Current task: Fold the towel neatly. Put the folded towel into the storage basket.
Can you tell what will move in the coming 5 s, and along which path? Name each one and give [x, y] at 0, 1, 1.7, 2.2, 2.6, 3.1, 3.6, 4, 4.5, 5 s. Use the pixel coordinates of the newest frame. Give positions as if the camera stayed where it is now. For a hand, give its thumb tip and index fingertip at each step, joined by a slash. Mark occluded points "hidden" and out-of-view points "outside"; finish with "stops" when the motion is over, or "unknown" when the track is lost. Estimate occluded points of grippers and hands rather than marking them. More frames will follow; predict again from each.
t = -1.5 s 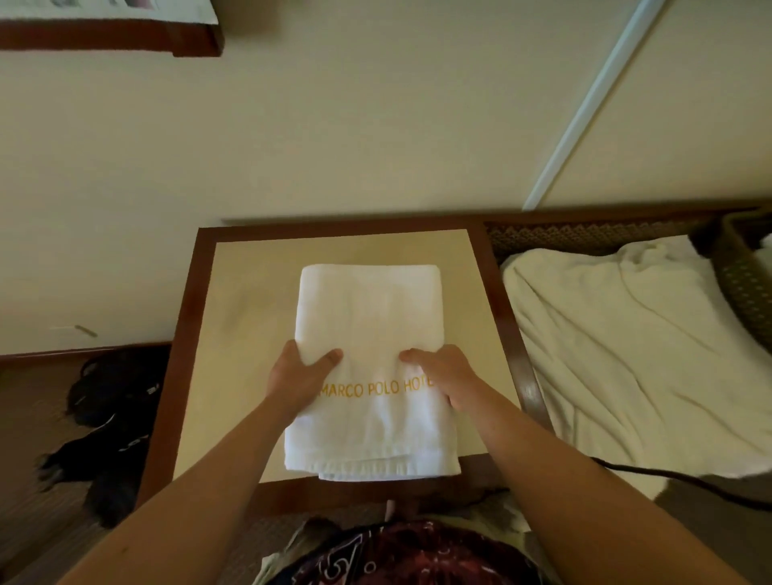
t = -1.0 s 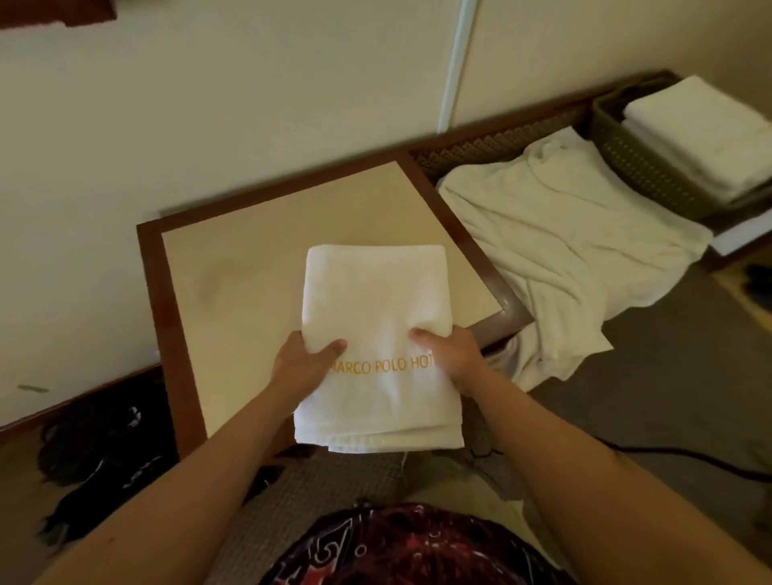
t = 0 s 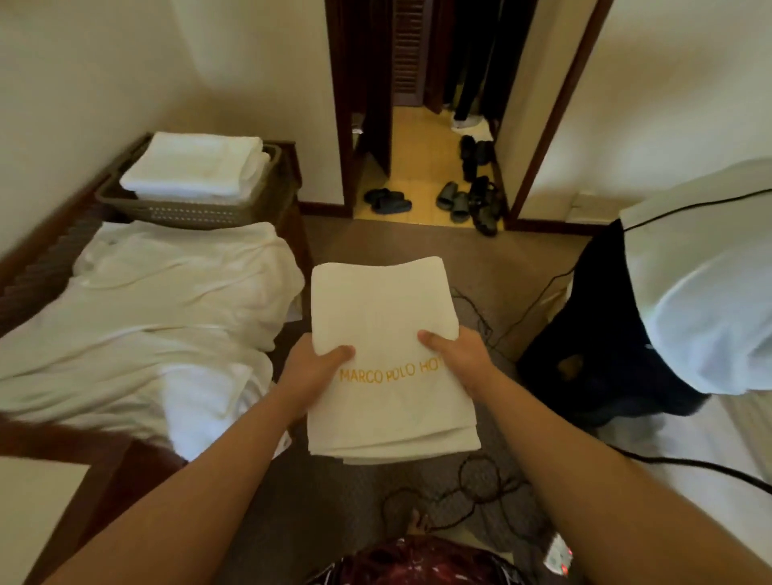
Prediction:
white towel with gold lettering: [388, 355] [343, 185] [293, 116] [204, 125] [178, 130] [200, 146] [198, 143] [202, 153] stops
left hand: [352, 349]/[347, 337] [314, 170]/[311, 164] [271, 106]/[266, 108] [186, 127]/[176, 134] [158, 127]/[150, 141] [204, 140]/[196, 167] [200, 150]/[190, 166] [205, 161]/[182, 178] [189, 146]/[162, 160] [143, 152]/[118, 161]
right hand: [422, 336]/[424, 333] [363, 161]/[365, 163] [304, 91]/[307, 95] [208, 95]/[207, 98] [181, 101]/[181, 106] [218, 124]/[216, 134] [223, 122]/[218, 128] [239, 132]/[235, 144] [198, 137]/[188, 124] [154, 136]/[147, 128]

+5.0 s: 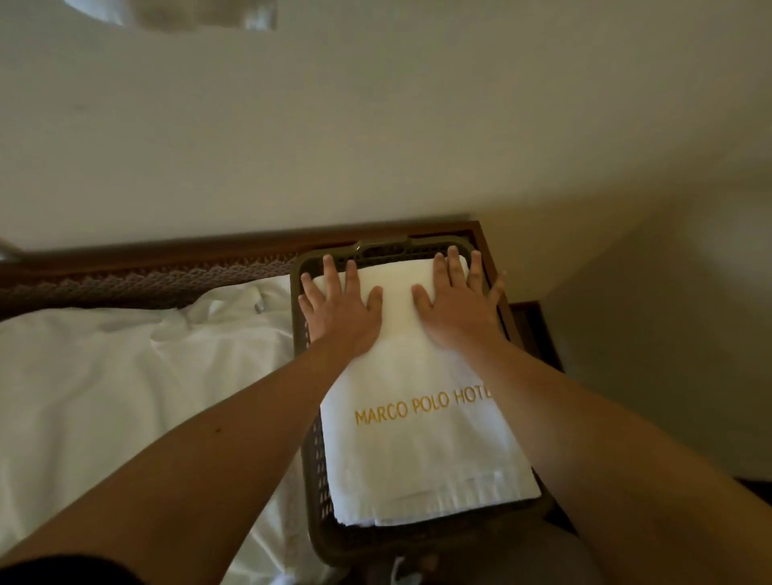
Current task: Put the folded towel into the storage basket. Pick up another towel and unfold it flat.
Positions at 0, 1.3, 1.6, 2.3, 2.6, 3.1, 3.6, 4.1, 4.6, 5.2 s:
white towel: [133, 410] [133, 410] [133, 410] [133, 410] [158, 454] outside outside outside outside outside
left hand: [376, 289]/[348, 261] [245, 514]/[245, 456] [160, 437]/[166, 400] [148, 380]/[168, 353] [126, 384]/[113, 383] outside outside outside unknown
right hand: [417, 286]/[442, 253] [284, 501]/[299, 441] [217, 429]/[221, 386] [192, 349]/[212, 317] [181, 387]/[172, 327] outside outside outside outside unknown

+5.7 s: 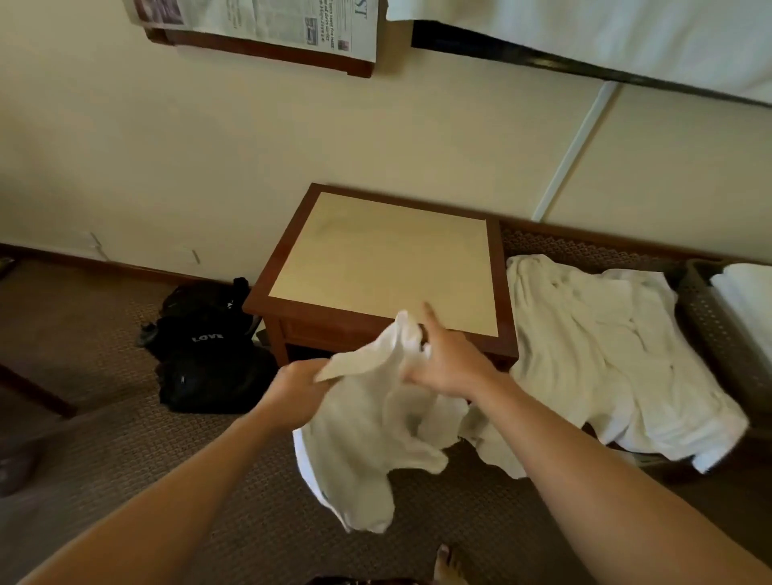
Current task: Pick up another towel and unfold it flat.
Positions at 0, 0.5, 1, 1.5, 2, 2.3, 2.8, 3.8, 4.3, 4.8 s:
white towel: [368, 428] [348, 429] [329, 477] [384, 462] [362, 484] [361, 478] [377, 469] [385, 477] [422, 462] [426, 456]
left hand: [343, 370]/[344, 384] [294, 401]/[302, 398] [352, 390]/[356, 406] [330, 419]/[341, 430] [380, 394]/[385, 394] [379, 398]/[377, 403] [383, 404]/[392, 401] [392, 414]/[378, 434] [409, 430]/[420, 437] [386, 432]/[388, 442]
right hand: [400, 377]/[420, 306] [403, 334]/[403, 344] [354, 418]/[352, 382] [412, 366]/[410, 374] [377, 396]/[385, 374] [382, 395]/[388, 378] [398, 393]/[401, 380] [414, 398]/[408, 378] [435, 381]/[419, 360] [456, 367]/[455, 343]

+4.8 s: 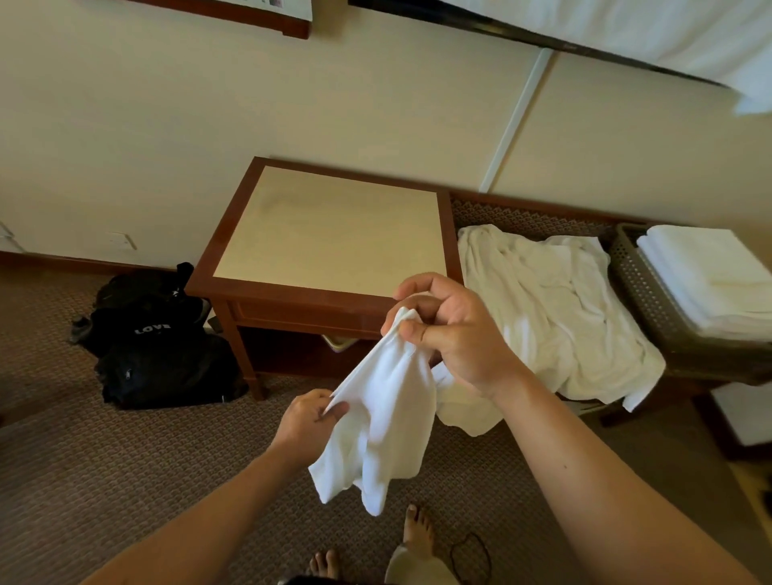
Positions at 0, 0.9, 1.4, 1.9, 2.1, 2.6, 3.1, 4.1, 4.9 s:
white towel: [380, 416] [358, 443] [380, 427] [389, 418] [393, 418] [401, 423] [392, 431] [384, 425] [360, 430]
left hand: [344, 401]/[347, 410] [346, 377]/[336, 405] [300, 403]/[305, 398] [270, 437]/[275, 424] [264, 441]/[273, 426] [249, 422]/[261, 425] [257, 436]/[257, 425] [280, 417]/[280, 421] [258, 389]/[270, 378]
right hand: [402, 326]/[399, 302] [366, 380]/[359, 377] [398, 368]/[390, 370] [435, 356]/[427, 362] [429, 356]/[420, 363] [437, 365]/[435, 371] [441, 367]/[442, 372] [446, 293]/[467, 322] [471, 365]/[465, 357]

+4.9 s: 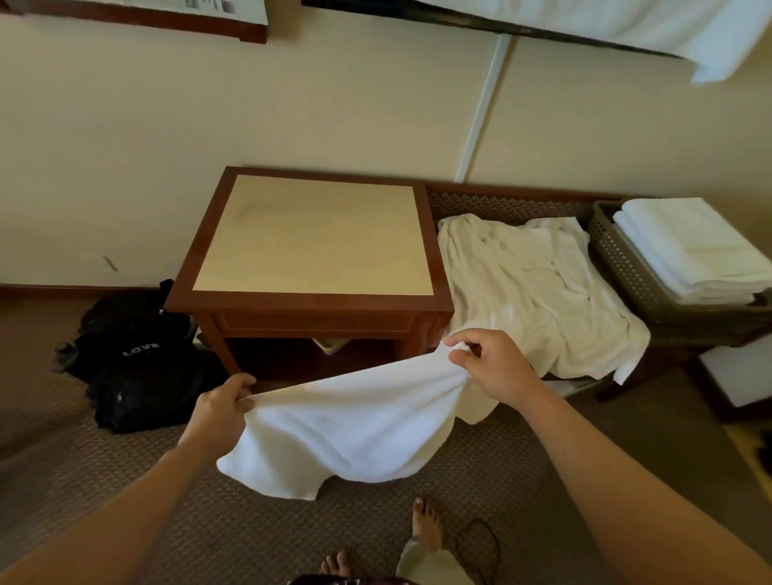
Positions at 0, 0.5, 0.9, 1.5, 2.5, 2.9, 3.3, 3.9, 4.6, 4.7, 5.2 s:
white towel: [350, 428] [341, 411] [324, 404] [322, 396] [360, 244] [367, 232] [353, 232] [330, 215] [328, 237] [328, 238] [337, 230]
left hand: [245, 398]/[257, 386] [217, 378]/[237, 372] [221, 336]/[225, 343] [232, 324]/[235, 336] [317, 167]/[305, 177] [331, 163]/[320, 170] [327, 165]/[317, 174] [269, 158]/[254, 166] [240, 163]/[230, 170] [238, 172]/[225, 173] [251, 241]/[236, 235]
right hand: [452, 353]/[445, 346] [455, 336]/[448, 339] [452, 369]/[443, 373] [456, 328]/[451, 329] [450, 183]/[447, 187] [439, 174]/[440, 181] [403, 166]/[413, 161] [315, 174]/[321, 166] [315, 174]/[324, 167] [313, 175]/[323, 166] [297, 242]/[303, 235]

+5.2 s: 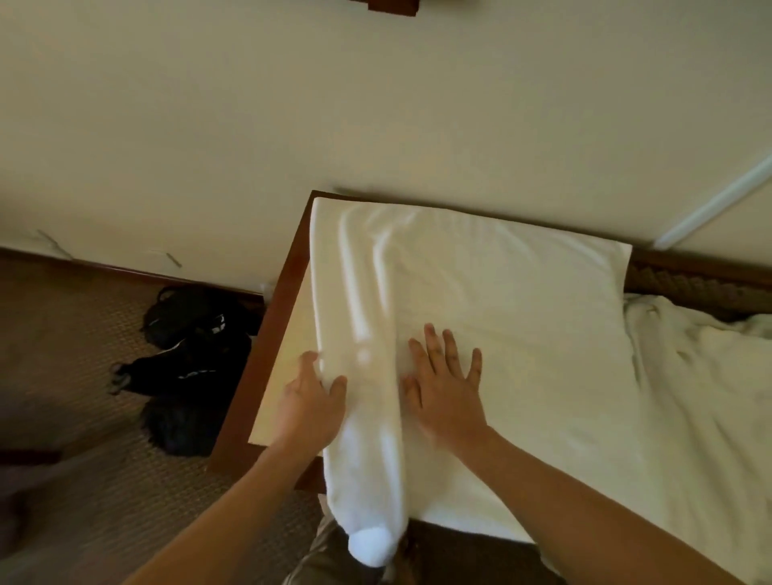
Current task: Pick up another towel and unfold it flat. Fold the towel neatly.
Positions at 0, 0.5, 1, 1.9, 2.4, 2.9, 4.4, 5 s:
white towel: [476, 368] [459, 367] [436, 352] stops
left hand: [340, 373]/[319, 351] [253, 398]/[228, 374] [287, 435]/[281, 393] [465, 460]/[462, 410] [395, 434]/[371, 388] [303, 374]/[271, 344] [405, 230]/[404, 210] [397, 217]/[387, 198]
right hand: [409, 375]/[415, 345] [399, 405]/[409, 359] [372, 415]/[385, 368] [516, 477]/[528, 434] [521, 460]/[544, 421] [587, 416]/[615, 397] [411, 239]/[421, 216] [605, 249]/[630, 250]

